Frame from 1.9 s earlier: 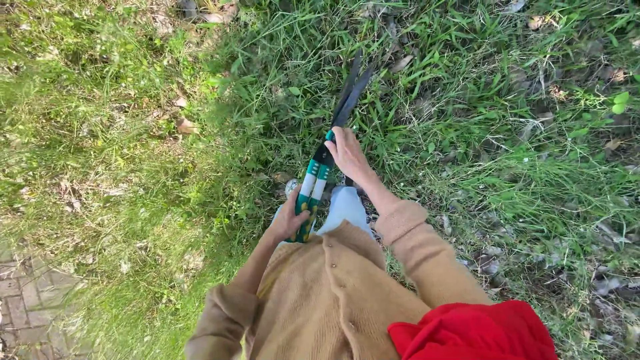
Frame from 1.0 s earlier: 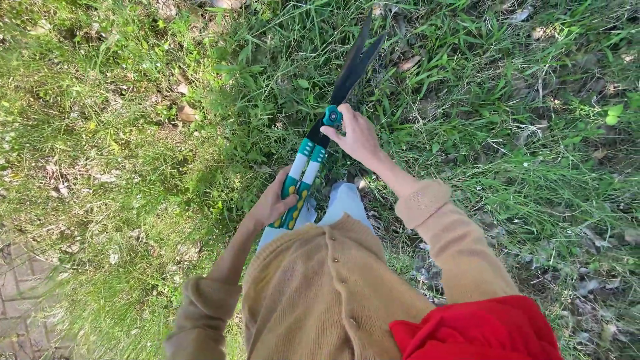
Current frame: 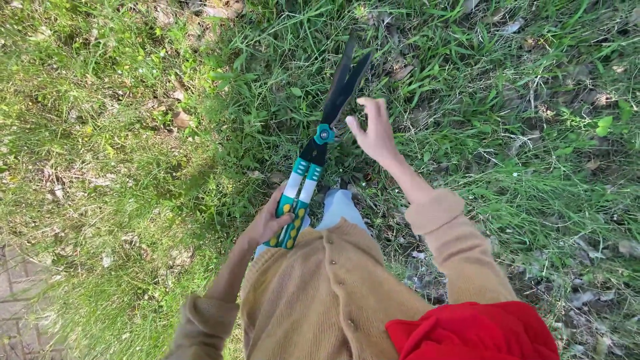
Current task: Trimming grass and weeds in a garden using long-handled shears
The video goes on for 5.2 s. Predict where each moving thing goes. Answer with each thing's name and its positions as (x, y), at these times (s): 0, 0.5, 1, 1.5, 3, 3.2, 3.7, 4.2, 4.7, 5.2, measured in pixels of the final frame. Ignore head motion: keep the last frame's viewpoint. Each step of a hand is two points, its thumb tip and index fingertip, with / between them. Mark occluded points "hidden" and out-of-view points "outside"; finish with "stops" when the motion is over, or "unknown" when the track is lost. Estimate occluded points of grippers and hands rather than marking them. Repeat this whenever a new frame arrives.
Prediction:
green and white long-handled shears: (324, 135) (334, 147) (339, 154) (338, 156) (341, 156) (341, 156) (335, 155) (294, 95) (295, 105) (301, 121)
left hand: (301, 218)/(294, 185) (291, 223)/(294, 194) (294, 228)/(296, 198) (301, 228)/(296, 205) (299, 229)/(291, 204) (297, 227)/(294, 207) (296, 225)/(292, 205) (304, 178)/(287, 174) (305, 174)/(298, 179) (294, 189)/(286, 190)
right hand: (347, 121)/(353, 105) (379, 68)/(385, 68) (375, 75)/(394, 86) (375, 79)/(398, 93) (393, 80)/(406, 76) (395, 83)/(405, 76) (399, 63)/(408, 68) (296, 161)/(296, 156) (310, 169)/(307, 165) (327, 178)/(324, 167)

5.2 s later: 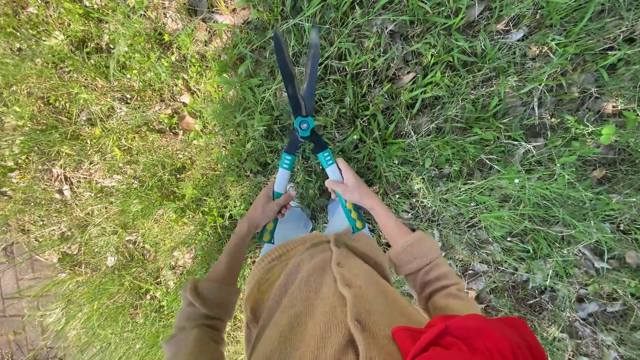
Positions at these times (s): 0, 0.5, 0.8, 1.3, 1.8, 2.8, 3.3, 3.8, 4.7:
green and white long-handled shears: (304, 126) (331, 138) (340, 141) (350, 145) (352, 146) (352, 146) (348, 145) (349, 144) (343, 138)
left hand: (295, 192)/(287, 193) (304, 202)/(300, 199) (306, 203)/(301, 201) (309, 201)/(305, 199) (306, 201)/(303, 192) (298, 202)/(300, 190) (296, 202)/(299, 189) stops
right hand: (328, 182)/(325, 171) (328, 155)/(338, 129) (328, 147)/(348, 139) (332, 148)/(357, 137) (338, 150)/(363, 136) (342, 152)/(359, 133) (332, 150)/(357, 128) (336, 143)/(357, 134) (333, 145)/(353, 124)

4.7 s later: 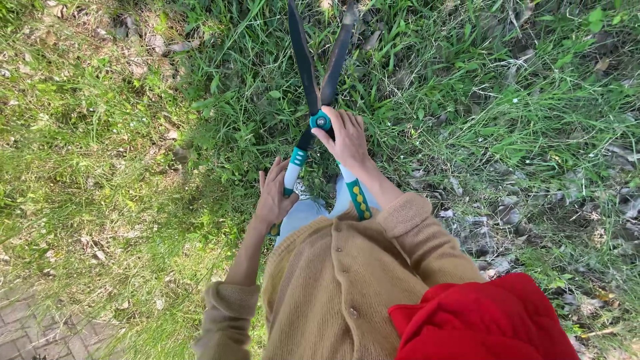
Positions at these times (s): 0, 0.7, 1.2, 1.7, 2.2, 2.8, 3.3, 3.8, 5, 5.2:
green and white long-handled shears: (320, 122) (292, 141) (305, 148) (316, 107) (311, 89) (307, 89) (322, 111) (335, 133) (350, 160) (352, 153)
left hand: (295, 196)/(294, 180) (300, 201)/(289, 197) (310, 194)/(304, 189) (307, 135)/(309, 137) (298, 112)/(299, 113) (318, 120)/(305, 117) (333, 156)/(317, 145) (339, 182)/(324, 170) (337, 190)/(331, 183) (343, 179)/(339, 173)
right hand: (311, 132)/(324, 105) (335, 189)/(344, 176) (342, 183)/(349, 178) (342, 143)/(347, 145) (335, 123)/(338, 126) (311, 107)/(324, 128) (319, 139)/(338, 147) (342, 183)/(352, 168) (376, 196)/(376, 184) (372, 192)/(373, 180)

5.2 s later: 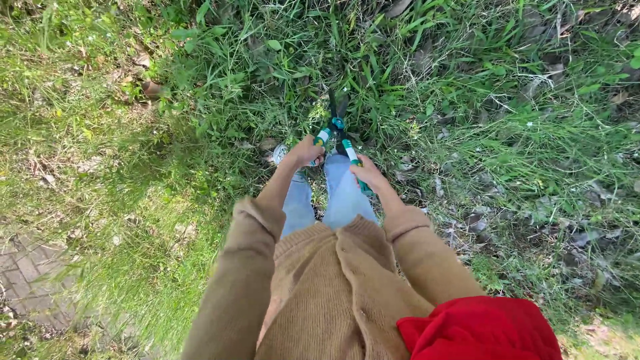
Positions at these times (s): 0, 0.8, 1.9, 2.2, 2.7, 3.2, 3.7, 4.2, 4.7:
green and white long-handled shears: (337, 124) (338, 131) (340, 120) (341, 121) (344, 118) (338, 116) (348, 142) (352, 132) (338, 125)
left hand: (322, 150)/(320, 143) (312, 161)/(308, 153) (340, 162)/(328, 149) (341, 166)/(328, 151) (344, 171)/(329, 154) (330, 160)/(330, 156) (321, 170)/(320, 163) (337, 160)/(334, 153) (327, 167)/(326, 163)
right hand: (350, 170)/(354, 158) (355, 175)/(359, 162) (345, 143)/(348, 147) (336, 145)/(341, 149) (326, 137)/(347, 149) (341, 159)/(351, 144) (364, 185)/(367, 168) (351, 170)/(358, 159) (350, 163)/(355, 149)

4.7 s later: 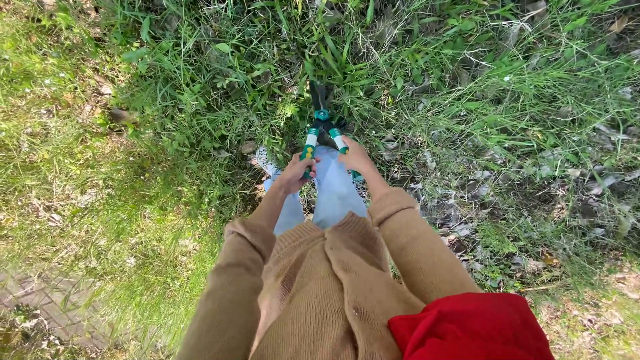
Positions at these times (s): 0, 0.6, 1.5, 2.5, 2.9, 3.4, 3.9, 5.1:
green and white long-handled shears: (321, 116) (327, 108) (329, 100) (322, 125) (332, 135) (336, 117) (324, 105) (331, 100)
left hand: (316, 161)/(315, 157) (313, 145)/(317, 144) (323, 148)/(317, 141) (288, 179)/(288, 163) (307, 169)/(309, 160) (318, 152)/(313, 142) (317, 156)/(309, 145) (319, 134)/(318, 131)
right hand: (339, 154)/(342, 137) (352, 143)/(352, 124) (348, 144)/(352, 125) (356, 172)/(353, 147) (360, 179)/(360, 158) (345, 160)/(352, 143) (334, 147)/(342, 131) (346, 134)/(350, 117)

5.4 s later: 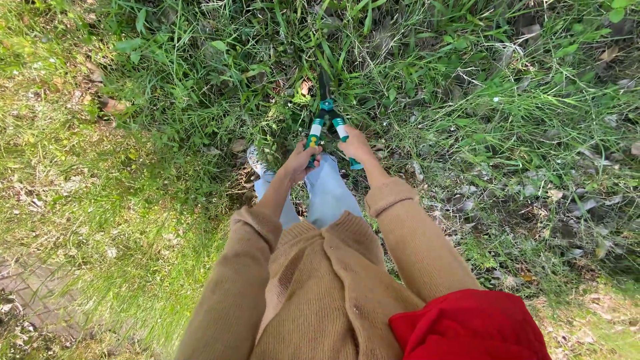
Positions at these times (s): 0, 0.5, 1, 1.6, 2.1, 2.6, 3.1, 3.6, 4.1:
green and white long-handled shears: (326, 105) (324, 127) (298, 156) (293, 138) (300, 139) (295, 133) (284, 143) (270, 126) (258, 125)
left hand: (319, 149)/(314, 145) (318, 174)/(312, 166) (292, 203)/(291, 197) (313, 173)/(306, 173) (328, 174)/(302, 164) (300, 170)/(298, 175) (306, 181)/(303, 178) (283, 172)/(281, 165) (301, 153)/(293, 155)
right hand: (338, 142)/(345, 127) (342, 166)/(345, 147) (327, 178)/(322, 157) (285, 157)/(320, 142) (287, 170)/(326, 157) (300, 171)/(325, 151) (304, 168)/(313, 152) (304, 140)/(300, 126) (249, 161)/(291, 127)

